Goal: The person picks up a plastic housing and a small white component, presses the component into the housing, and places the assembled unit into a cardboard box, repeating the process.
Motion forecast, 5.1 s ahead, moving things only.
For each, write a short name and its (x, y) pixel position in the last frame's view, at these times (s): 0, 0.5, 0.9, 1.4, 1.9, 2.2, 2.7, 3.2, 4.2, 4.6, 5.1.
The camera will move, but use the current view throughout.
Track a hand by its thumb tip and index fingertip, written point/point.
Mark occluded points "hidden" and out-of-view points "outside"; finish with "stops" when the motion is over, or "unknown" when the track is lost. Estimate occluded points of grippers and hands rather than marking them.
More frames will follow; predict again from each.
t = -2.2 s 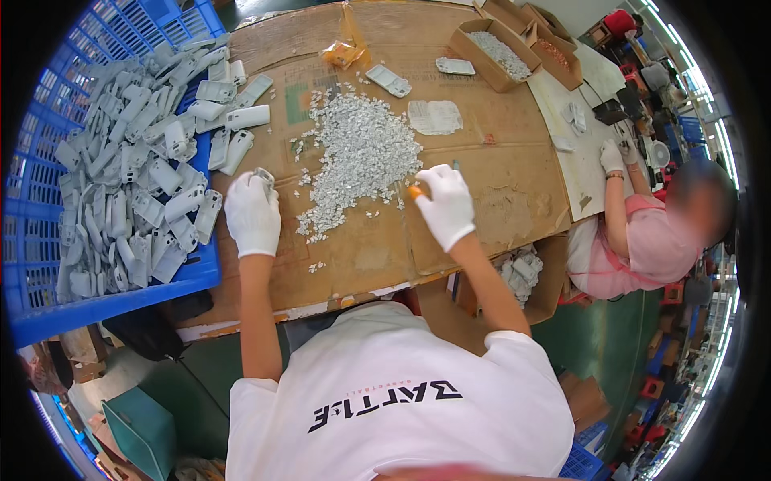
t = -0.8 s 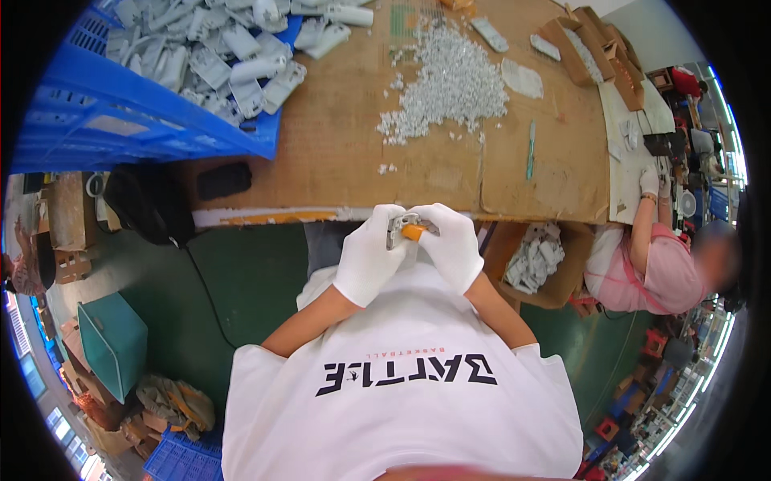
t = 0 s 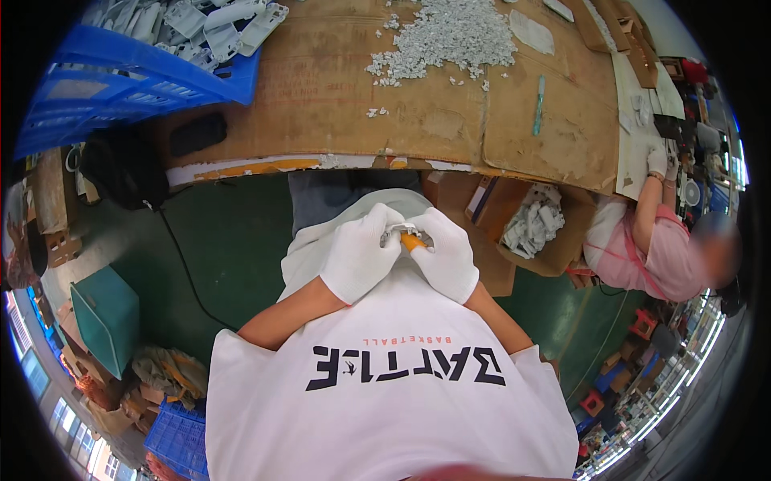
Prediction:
white plastic housing: (404, 232) (410, 235) (411, 241) (417, 219) (455, 127) (601, 104) (617, 110) stops
white plastic housing: (263, 29) (263, 29) (263, 29) (263, 29) (263, 29) (273, 16) (334, 62) (372, 101) (399, 231) (402, 238) (408, 236)
left hand: (391, 231)/(394, 224) (399, 237)/(403, 227) (399, 240)/(400, 233) (401, 237)/(407, 213) (446, 147)/(448, 111) (272, 37)/(268, 27) (336, 85)/(332, 83) (364, 105)/(335, 41) (389, 233)/(391, 222) (391, 242)/(394, 236) (391, 235)/(393, 231)
right hand: (407, 241)/(409, 229) (414, 243)/(413, 230) (415, 248)/(413, 234) (415, 232)/(419, 208) (444, 177)/(450, 153) (589, 112)/(600, 106) (501, 89)/(504, 78) (470, 108)/(472, 92) (402, 238)/(404, 228) (406, 244)/(411, 237) (407, 264)/(408, 237)

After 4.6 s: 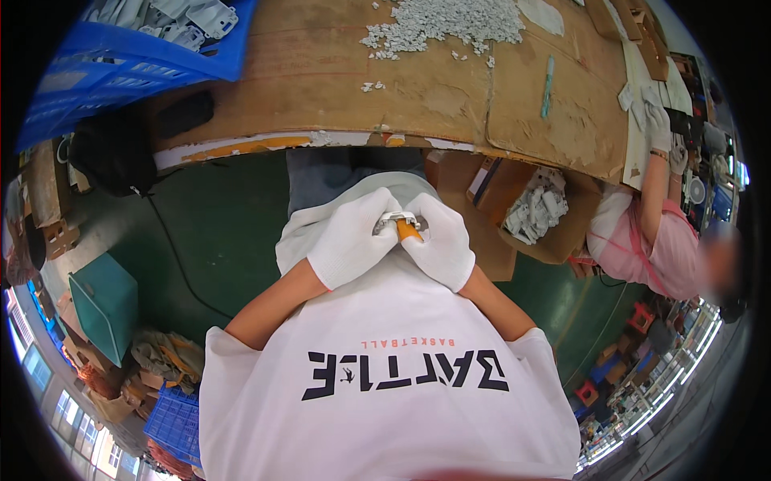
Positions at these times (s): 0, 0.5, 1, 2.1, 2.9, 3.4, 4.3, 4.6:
white plastic housing: (399, 221) (405, 219) (392, 186) (398, 164) (612, 86) (622, 86) stops
white plastic housing: outside outside outside outside outside outside (342, 63) (369, 60)
left hand: (387, 225)/(390, 219) (387, 218)/(390, 213) (382, 200)/(389, 179) (403, 175)/(394, 156) outside (310, 13)/(304, 7) (331, 73)/(339, 34) (358, 67)/(356, 30)
right hand: (403, 227)/(409, 220) (404, 249)/(406, 220) (401, 209)/(395, 192) (406, 181)/(396, 162) (594, 100)/(601, 91) (510, 53)/(510, 48) (485, 68)/(485, 65) (496, 58)/(501, 49)

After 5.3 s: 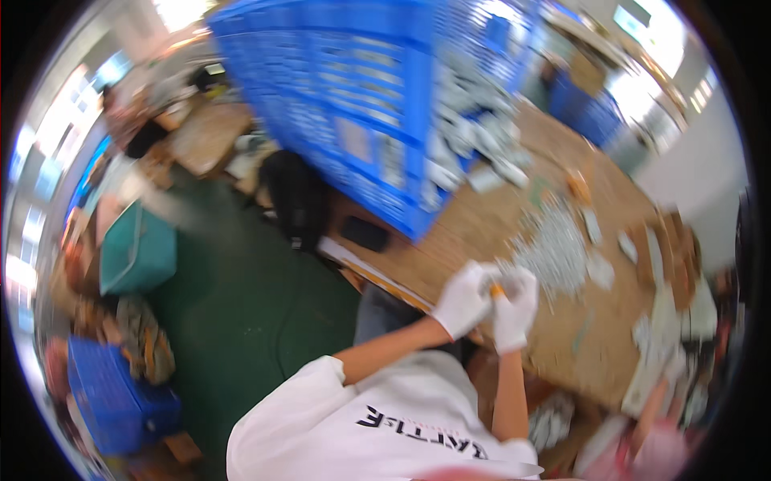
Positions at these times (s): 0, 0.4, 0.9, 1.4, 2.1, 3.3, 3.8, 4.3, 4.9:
white plastic housing: (494, 284) (492, 320) (483, 365) (478, 365) (474, 359) (515, 328) (519, 327) (512, 323) (622, 360)
left hand: (493, 292)/(498, 277) (493, 332)/(499, 318) (477, 373)/(480, 360) (474, 362)/(479, 356) (468, 364)/(489, 346) (518, 333)/(535, 312) (526, 331)/(546, 306) (520, 329)/(534, 305) (497, 202)/(495, 187)
right hand: (495, 290)/(509, 273) (495, 331)/(495, 321) (474, 365)/(471, 362) (475, 383)/(489, 358) (477, 374)/(488, 351) (513, 345)/(524, 329) (517, 342)/(526, 324) (516, 342)/(530, 321) (618, 356)/(634, 353)

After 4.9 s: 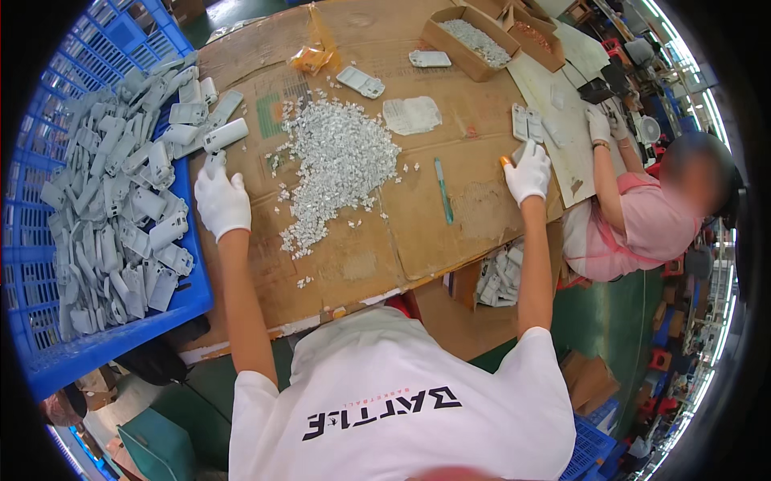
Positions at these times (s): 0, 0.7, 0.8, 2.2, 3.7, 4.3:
white plastic housing: (522, 153) (538, 162) stops
white plastic housing: (214, 165) hidden hidden (342, 297) (362, 345) (350, 345)
left hand: (236, 174)/(221, 165) (222, 158)/(218, 168) (230, 159)/(227, 171) (353, 288)/(352, 271) (362, 343)/(356, 332) (354, 342)/(340, 322)
right hand: (511, 161)/(528, 145) (411, 160)/(408, 154) (415, 160)/(414, 155) (366, 282)/(352, 270) (378, 338)/(371, 321) (366, 355)/(357, 340)

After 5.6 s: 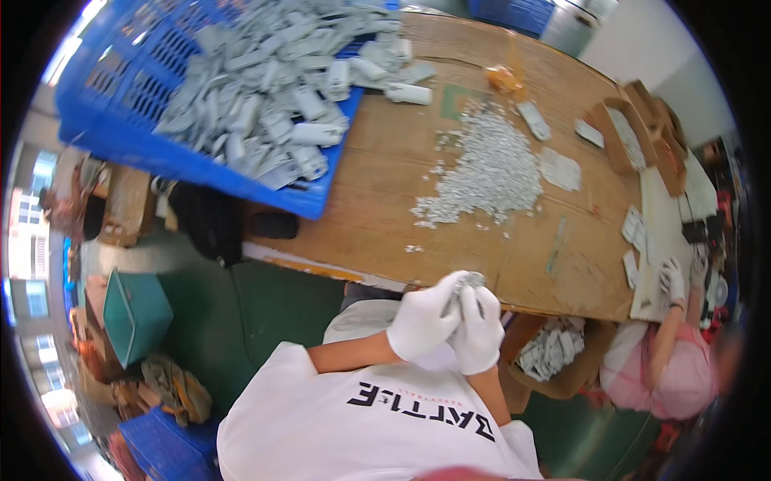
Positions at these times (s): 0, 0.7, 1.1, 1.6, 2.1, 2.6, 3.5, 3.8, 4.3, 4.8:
white plastic housing: (465, 291) (471, 276) (473, 272) (552, 226) hidden hidden hidden hidden hidden hidden
white plastic housing: hidden hidden hidden hidden hidden (327, 112) (376, 198) (399, 229) (425, 261) (401, 261)
left hand: (458, 300)/(468, 270) (459, 287)/(469, 257) (463, 282)/(472, 253) (513, 236)/(509, 204) (337, 128)/(339, 102) (339, 125)/(342, 123) (362, 194)/(367, 175) (388, 210)/(399, 178) (431, 249)/(434, 231) (416, 240)/(412, 231)
right hand: (453, 311)/(461, 288) (464, 301)/(472, 279) (459, 310)/(476, 289) (544, 249)/(550, 235) (543, 216)/(541, 206) (526, 230)/(524, 224) (532, 233)/(531, 226) (526, 237)/(528, 229) (452, 251)/(454, 243) (425, 233)/(419, 218)

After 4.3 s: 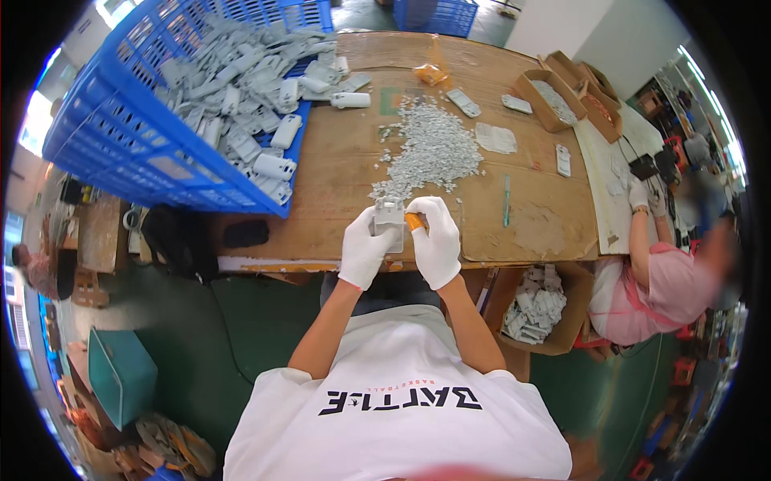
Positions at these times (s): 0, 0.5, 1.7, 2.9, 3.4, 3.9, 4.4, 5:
white plastic housing: (389, 224) (373, 228) (382, 213) (405, 204) (394, 209) (578, 180) stops
white plastic housing: hidden hidden hidden hidden hidden (271, 159) (285, 153) (373, 228)
left hand: (393, 224)/(393, 210) (378, 222)/(373, 214) (381, 221)/(376, 214) (405, 230)/(402, 203) (398, 232)/(392, 204) (294, 172)/(294, 152) (289, 159)/(289, 150) (362, 207)/(371, 201)
right hand: (413, 221)/(412, 211) (385, 214)/(377, 200) (390, 250)/(399, 208) (398, 247)/(407, 214) (391, 248)/(395, 215) (565, 185)/(576, 182) (460, 206)/(463, 198) (460, 211)/(458, 204)

